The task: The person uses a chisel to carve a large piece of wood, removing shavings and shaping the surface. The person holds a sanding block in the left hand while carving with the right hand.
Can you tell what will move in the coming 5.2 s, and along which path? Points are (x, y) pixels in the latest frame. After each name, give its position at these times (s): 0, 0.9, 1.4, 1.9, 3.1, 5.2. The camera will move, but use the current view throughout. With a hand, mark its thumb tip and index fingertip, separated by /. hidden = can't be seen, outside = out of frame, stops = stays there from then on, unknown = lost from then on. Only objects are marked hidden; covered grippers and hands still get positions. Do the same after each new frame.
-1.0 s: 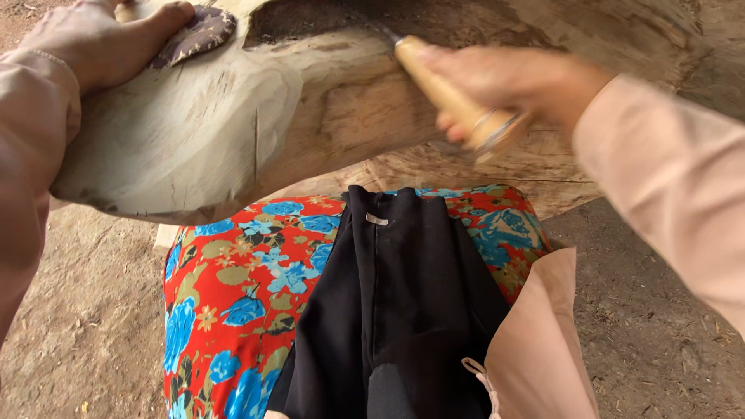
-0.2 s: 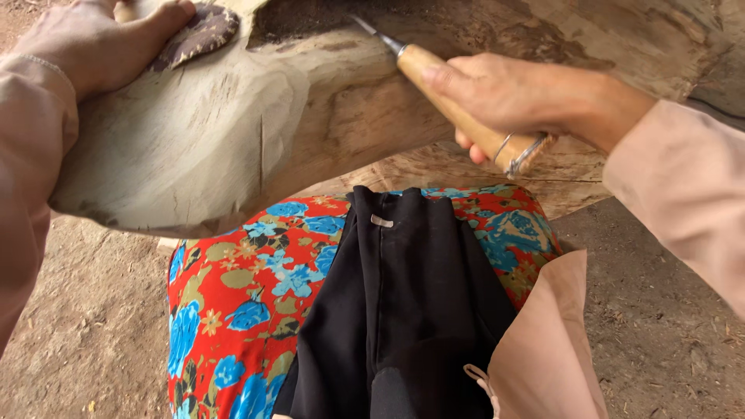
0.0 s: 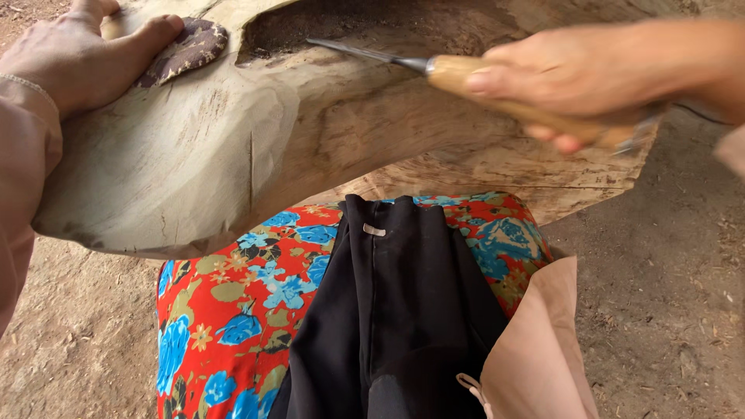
wooden-handled chisel: (463, 77) (476, 57) (462, 56) (496, 49) (411, 98) (464, 70)
left hand: (178, 28)/(107, 6) (186, 32)/(115, 10) (185, 29)/(124, 4) (189, 24)/(149, 55) (183, 23)/(122, 11) (181, 34)/(108, 11)
right hand: (469, 84)/(495, 105) (501, 66)/(542, 79) (477, 62)/(515, 77) (484, 59)/(502, 86) (418, 94)/(447, 135) (501, 72)/(531, 93)

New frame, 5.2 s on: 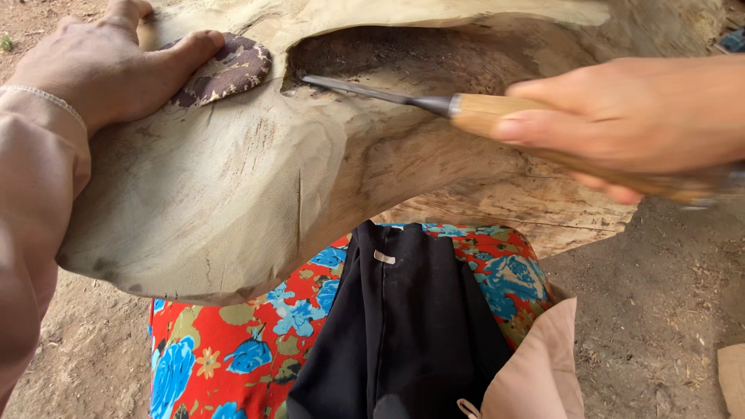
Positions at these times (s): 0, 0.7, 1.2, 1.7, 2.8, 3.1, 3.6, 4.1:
wooden-handled chisel: (487, 116) (533, 106) (495, 95) (493, 106) (480, 100) (504, 112) (542, 97) (501, 102)
right hand: (524, 126)/(548, 146) (530, 114)/(557, 133) (515, 108)/(544, 125) (506, 117)/(527, 130) (502, 112)/(531, 131) (512, 120)/(527, 136) (543, 113)/(553, 123) (492, 107)/(523, 130)

